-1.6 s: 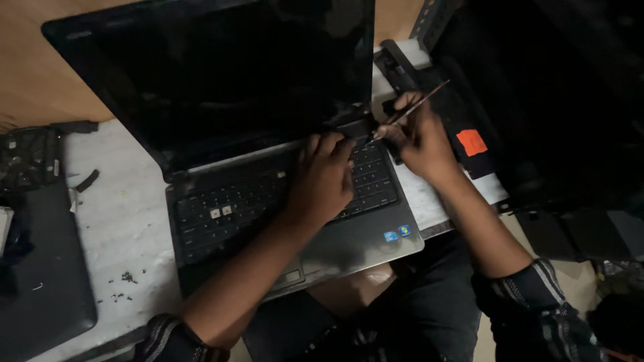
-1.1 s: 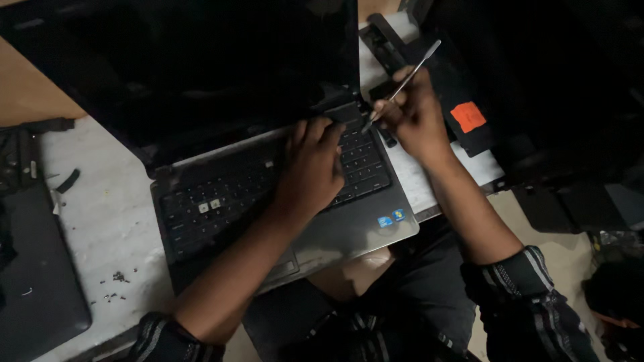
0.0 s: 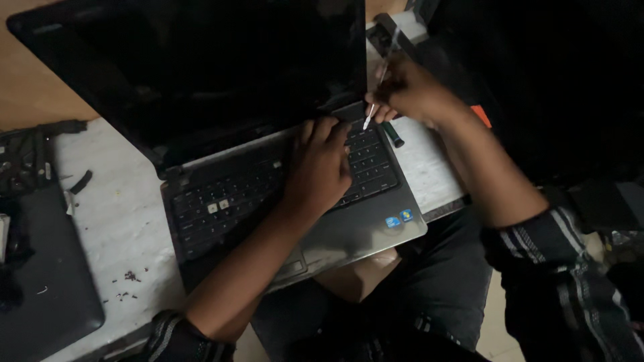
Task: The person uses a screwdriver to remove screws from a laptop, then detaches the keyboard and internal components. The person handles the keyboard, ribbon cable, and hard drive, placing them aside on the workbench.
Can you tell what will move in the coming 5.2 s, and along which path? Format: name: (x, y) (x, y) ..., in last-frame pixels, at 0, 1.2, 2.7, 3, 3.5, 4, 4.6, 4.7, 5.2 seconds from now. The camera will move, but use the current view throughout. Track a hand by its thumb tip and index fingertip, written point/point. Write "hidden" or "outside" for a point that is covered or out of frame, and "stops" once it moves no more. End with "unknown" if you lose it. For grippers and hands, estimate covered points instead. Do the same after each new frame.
metal pry tool: (380, 80) (371, 85) (371, 94) (370, 83) (369, 67) (368, 62) (353, 57) (352, 55) (365, 72)
left hand: (345, 155)/(346, 126) (327, 158)/(331, 128) (326, 146)/(329, 116) (324, 148)/(326, 118) (323, 141)/(329, 113) (322, 140)/(328, 108) (322, 130)/(325, 106) (322, 127)/(324, 104) (318, 135)/(323, 96)
right hand: (378, 97)/(379, 78) (358, 106)/(365, 92) (359, 110)/(366, 95) (363, 119)/(372, 103) (361, 86)/(361, 68) (357, 86)/(360, 72) (349, 81)/(347, 72) (350, 80)/(347, 71) (356, 89)/(360, 75)

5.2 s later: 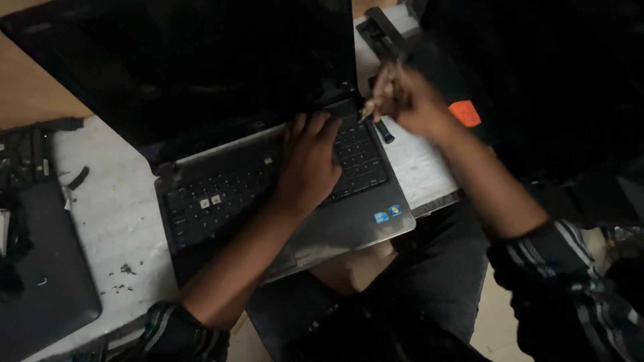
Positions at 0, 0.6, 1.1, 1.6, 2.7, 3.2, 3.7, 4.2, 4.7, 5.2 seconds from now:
metal pry tool: (380, 90) (380, 69) (383, 115) (370, 80) hidden hidden (414, 72) (392, 117) (388, 131) (380, 154)
black keyboard bezel frame with small green board: (257, 150) (257, 150) (257, 150) (257, 150) (264, 133) (267, 133) (268, 123) (253, 122) (262, 119) (262, 119)
left hand: (331, 156)/(337, 117) (317, 142)/(332, 110) (331, 129)/(326, 98) (327, 132)/(324, 113) (326, 122)/(327, 98) (330, 133)/(329, 97) (325, 107)/(323, 71) (318, 110)/(312, 72) (236, 95)/(235, 71) (81, 43)/(80, 48)
right hand: (370, 107)/(375, 94) (368, 93)/(373, 85) (374, 122)/(383, 120) (361, 99)/(364, 81) (382, 138)/(376, 138) (384, 133)/(379, 133) (376, 83)/(392, 79) (391, 103)/(377, 87) (366, 97)/(319, 100) (325, 125)/(307, 106)

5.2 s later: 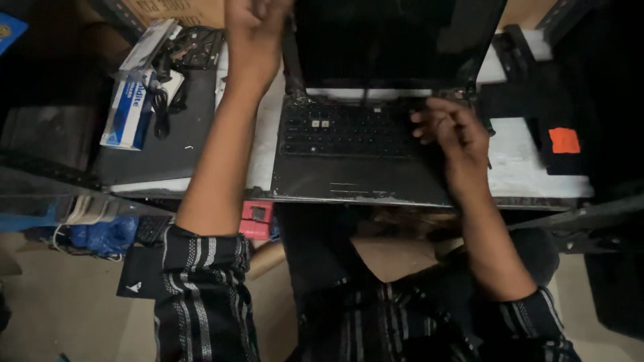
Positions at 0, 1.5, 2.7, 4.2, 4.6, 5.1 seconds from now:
black keyboard bezel frame with small green board: (372, 104) hidden (370, 126) (432, 70) (449, 79) (442, 78)
short white ribbon cable: hidden hidden hidden (363, 39) (380, 55) (380, 58)
right hand: (437, 119)/(426, 100) (428, 134)/(432, 115) (387, 171)/(391, 155) (375, 72)/(373, 36) (395, 58)/(393, 55) (398, 63)/(392, 63)

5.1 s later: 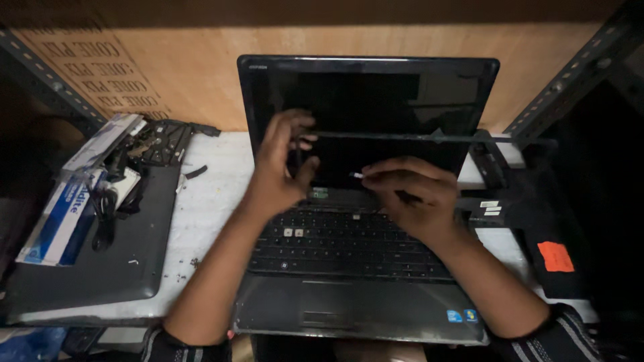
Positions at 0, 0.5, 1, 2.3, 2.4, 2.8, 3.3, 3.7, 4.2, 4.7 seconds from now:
black keyboard bezel frame with small green board: (418, 181) (407, 178) (429, 173) (425, 183) stops
short white ribbon cable: (358, 175) (354, 174) (359, 185) (343, 193) (344, 193) (344, 192) (341, 193) (340, 193) (357, 201) (355, 204)
left hand: (317, 161)/(315, 125) (307, 189)/(308, 185) (324, 160)/(326, 161) (325, 169)/(327, 167) stops
right hand: (377, 179)/(371, 182) (363, 178)/(355, 173) (364, 188)/(352, 180) (355, 201)/(348, 194) (355, 199)/(348, 194) (354, 199)/(348, 193) (348, 203)/(346, 197) (348, 207)/(344, 198) (346, 203)/(341, 192) (348, 204)/(343, 198)

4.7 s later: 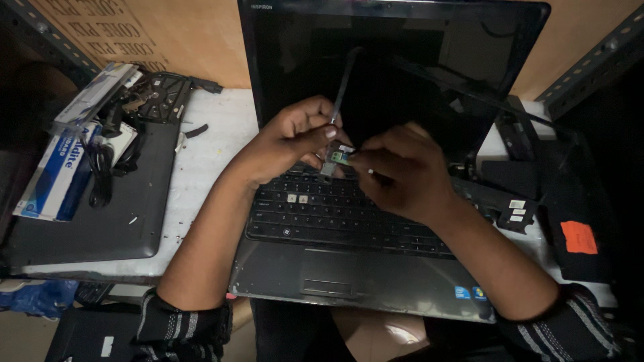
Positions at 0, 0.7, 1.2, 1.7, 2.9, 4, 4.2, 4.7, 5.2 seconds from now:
black keyboard bezel frame with small green board: (448, 151) (446, 151) (447, 150) (449, 152) (448, 153) (440, 144) stops
short white ribbon cable: (368, 170) (353, 156) (362, 155) (362, 152) (374, 137) (367, 153) (364, 154) stops
left hand: (336, 130)/(339, 128) (338, 131)/(342, 126) (340, 131)/(343, 126) (340, 132)/(342, 128) (339, 133)/(343, 128) (323, 145)/(340, 99) (326, 140)/(343, 95) stops
right hand: (361, 170)/(355, 163) (360, 169)/(357, 156) (361, 161)/(371, 129) (360, 159)/(373, 125) (375, 143)/(378, 127) (361, 154)/(377, 135) (359, 156)/(376, 137) (360, 155)/(381, 133) (356, 159)/(369, 147)

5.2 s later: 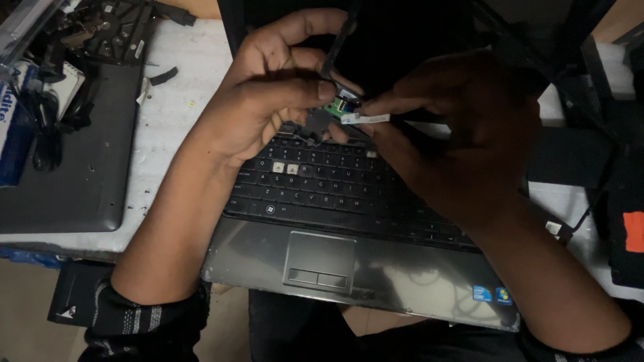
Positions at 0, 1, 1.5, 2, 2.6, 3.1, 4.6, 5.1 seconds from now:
black keyboard bezel frame with small green board: (479, 106) (491, 104) (499, 89) (521, 66) (530, 70) (530, 70) (497, 77) (502, 77)
short white ribbon cable: (367, 119) (362, 108) (357, 120) (372, 121) (400, 101) (387, 87) (367, 103) hidden
left hand: (323, 92)/(348, 21) (328, 83)/(349, 13) (322, 85)/outside (328, 87)/outside (344, 89)/(365, 60) (351, 88)/(364, 74) (321, 76)/(350, 51) (325, 99)/(360, 48)
right hand: (362, 124)/(381, 109) (358, 112)/(407, 75) (359, 122)/(382, 105) (368, 115)/(393, 108) (390, 102)/(437, 87) (387, 102)/(388, 101) (381, 122)/(377, 95) (374, 110)/(378, 99)

